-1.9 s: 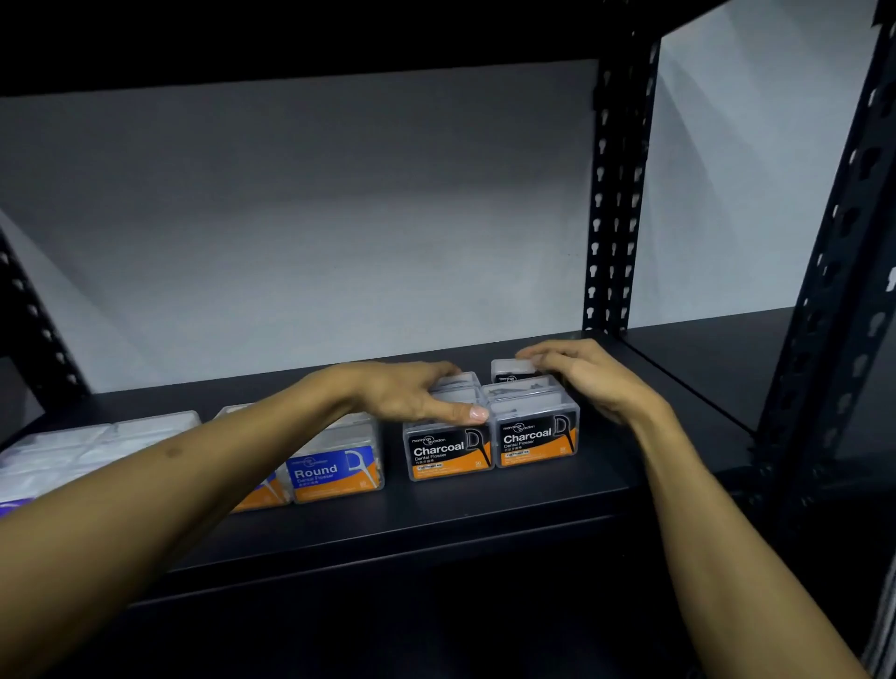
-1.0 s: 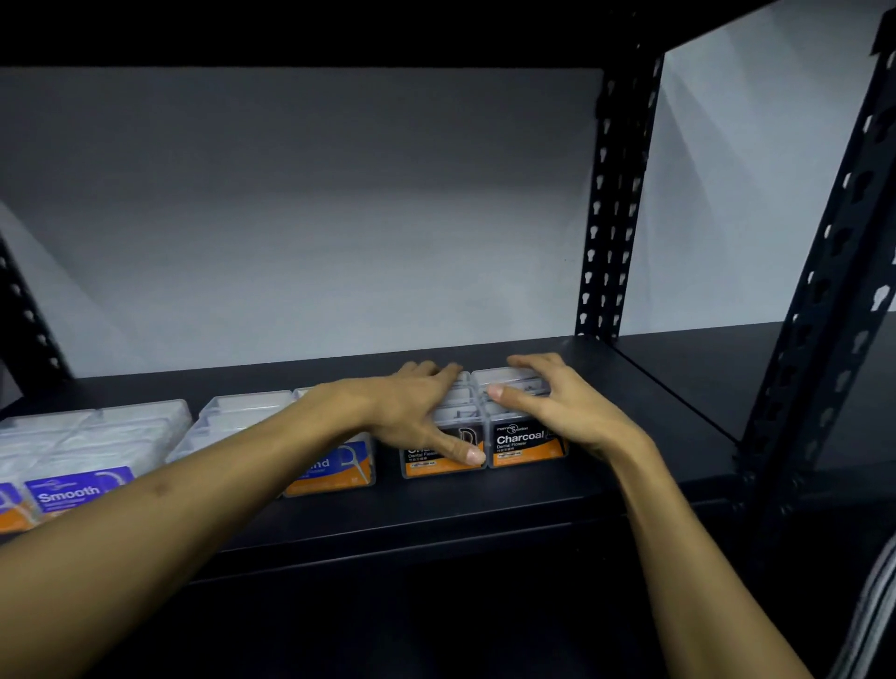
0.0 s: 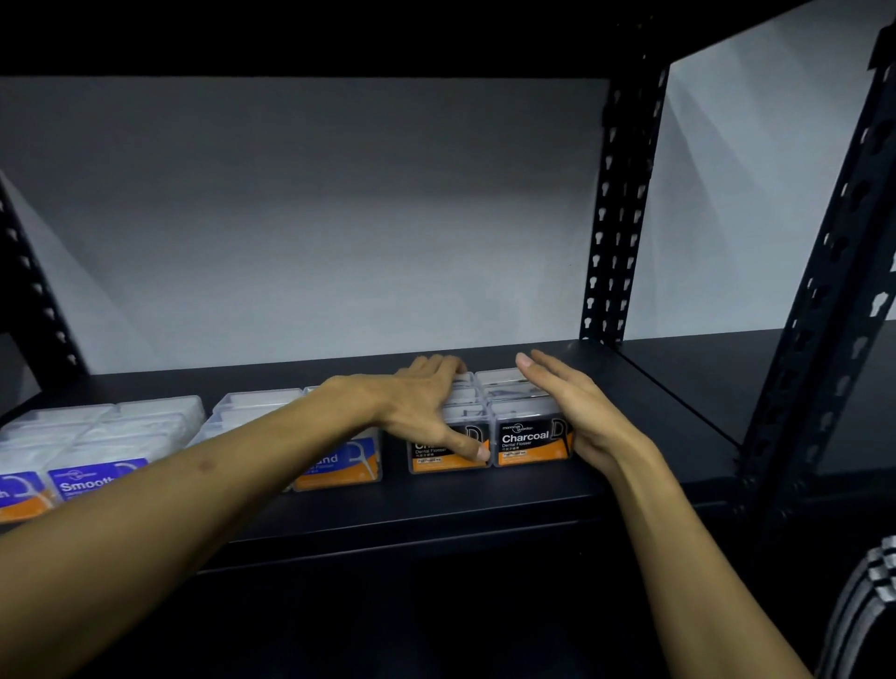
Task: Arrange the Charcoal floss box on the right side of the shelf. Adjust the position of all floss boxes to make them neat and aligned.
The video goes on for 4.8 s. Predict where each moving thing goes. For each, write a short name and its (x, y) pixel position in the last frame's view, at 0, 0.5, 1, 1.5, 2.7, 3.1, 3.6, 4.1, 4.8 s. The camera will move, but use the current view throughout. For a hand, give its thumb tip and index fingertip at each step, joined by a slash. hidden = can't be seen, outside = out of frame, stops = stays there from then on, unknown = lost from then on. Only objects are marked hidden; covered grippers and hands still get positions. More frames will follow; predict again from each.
row of Charcoal floss boxes: (526, 420) (525, 421) (528, 420) (524, 421) (554, 401) stops
row of Round floss boxes: (246, 431) (246, 431) (246, 431) (246, 431) (234, 454) (242, 454) (245, 451) (244, 452) (254, 455)
row of Round floss boxes: (337, 447) (337, 447) (337, 447) (337, 447) (336, 440) (334, 441) (330, 441) (323, 443) (315, 436)
left hand: (487, 453)/(466, 371) (486, 454)/(476, 363) (484, 450)/(474, 351) (475, 464)/(472, 369) (273, 497)/(277, 383) (278, 496)/(283, 388) (280, 489)/(280, 377) (273, 491)/(278, 377) (17, 521)/(60, 410)
right hand: (515, 359)/(527, 352) (516, 356)/(521, 356) (504, 416)/(514, 340) (510, 467)/(502, 363) (298, 487)/(323, 376) (296, 487)/(320, 381) (291, 485)/(313, 375) (282, 487)/(305, 373) (76, 491)/(133, 401)

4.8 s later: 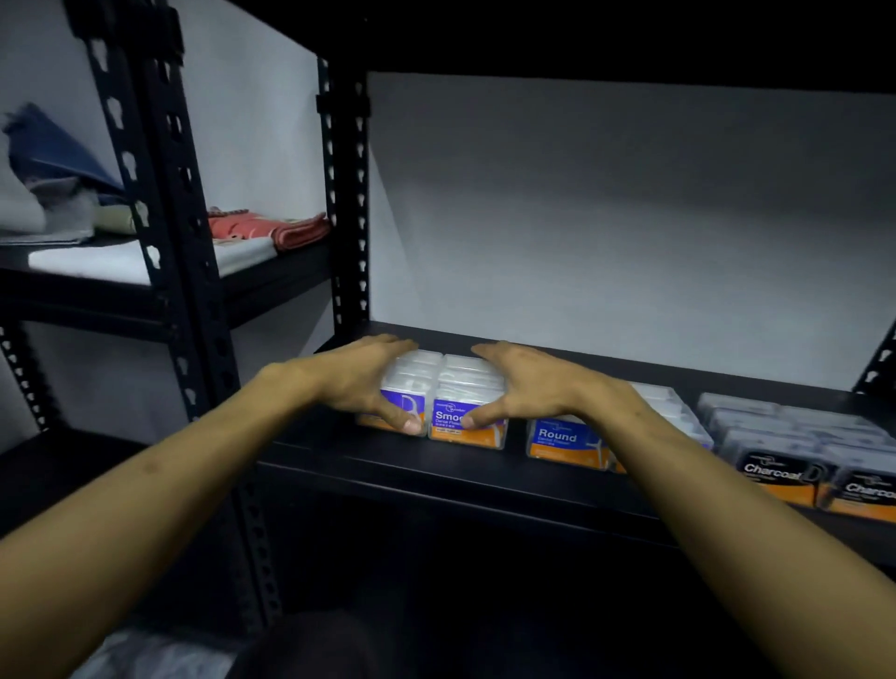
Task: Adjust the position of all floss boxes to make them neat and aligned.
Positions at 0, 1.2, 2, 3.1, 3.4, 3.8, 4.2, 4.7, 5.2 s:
row of Smooth floss boxes: (399, 393) (392, 406) (393, 412) (391, 413) (391, 412) (391, 415) (376, 402) stops
row of Smooth floss boxes: (469, 405) (461, 416) (461, 422) stops
left hand: (420, 433)/(415, 350) (413, 448)/(416, 365) (411, 458)/(411, 366) (411, 459)/(410, 361) (412, 459)/(410, 359) (412, 459)/(416, 364) (425, 436)/(421, 336) (590, 435)/(572, 343) (616, 454)/(596, 406)
right hand: (463, 422)/(474, 357) (438, 445)/(457, 383) (434, 454)/(455, 393) (436, 455)/(451, 394) (436, 454)/(450, 393) (436, 456)/(447, 392) (449, 401)/(458, 328) (640, 449)/(640, 359) (647, 467)/(637, 386)

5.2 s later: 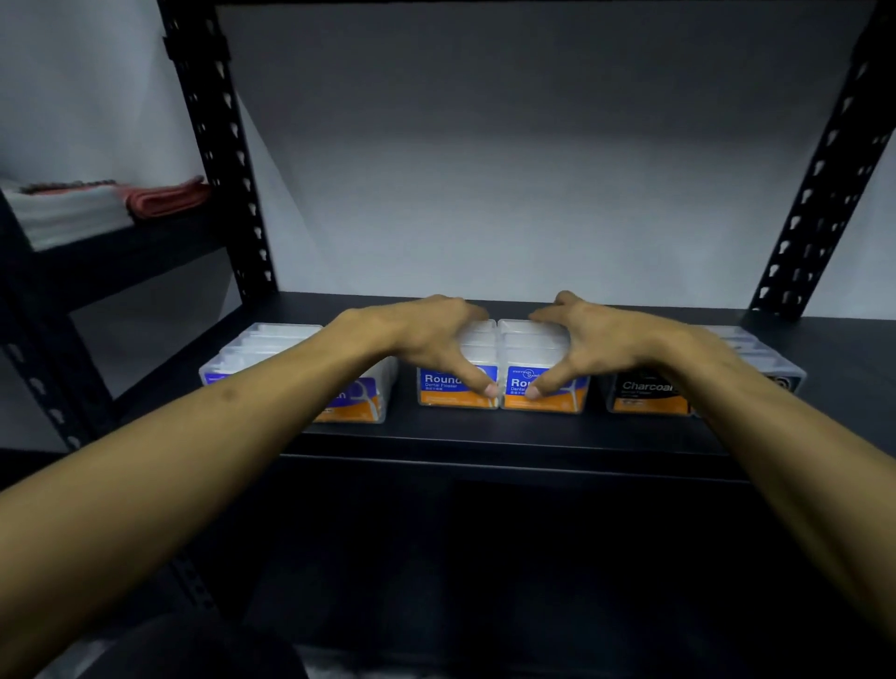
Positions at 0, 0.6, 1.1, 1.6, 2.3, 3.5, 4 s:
row of Charcoal floss boxes: (749, 367) (749, 367) (749, 367) (749, 367) (749, 367) (711, 379) (733, 390)
row of Round floss boxes: (542, 372) (546, 383) (547, 390) stops
left hand: (499, 388)/(487, 346) (500, 403)/(486, 349) (501, 410)/(488, 349) (501, 410)/(488, 346) (600, 365)/(576, 289) (694, 402)/(656, 341) (707, 415)/(664, 351)
right hand: (528, 397)/(528, 321) (528, 409)/(524, 338) (531, 420)/(524, 344) (530, 419)/(523, 350) (637, 366)/(633, 278) (726, 407)/(706, 323) (740, 421)/(715, 331)

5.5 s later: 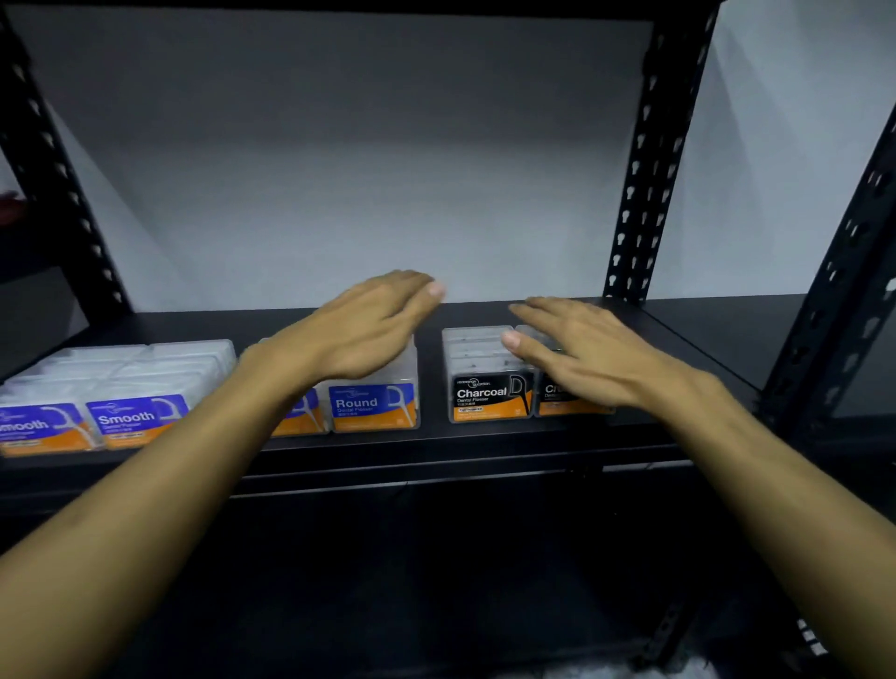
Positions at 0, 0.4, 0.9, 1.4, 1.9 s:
left hand: (443, 289)/(440, 282) (355, 350)/(355, 329) (224, 296)/(233, 292) (140, 365)/(158, 339) (135, 356)/(156, 335)
right hand: (509, 336)/(512, 298) (469, 346)/(476, 318) (345, 320)/(367, 286) (276, 365)/(293, 331) (277, 364)/(295, 331)

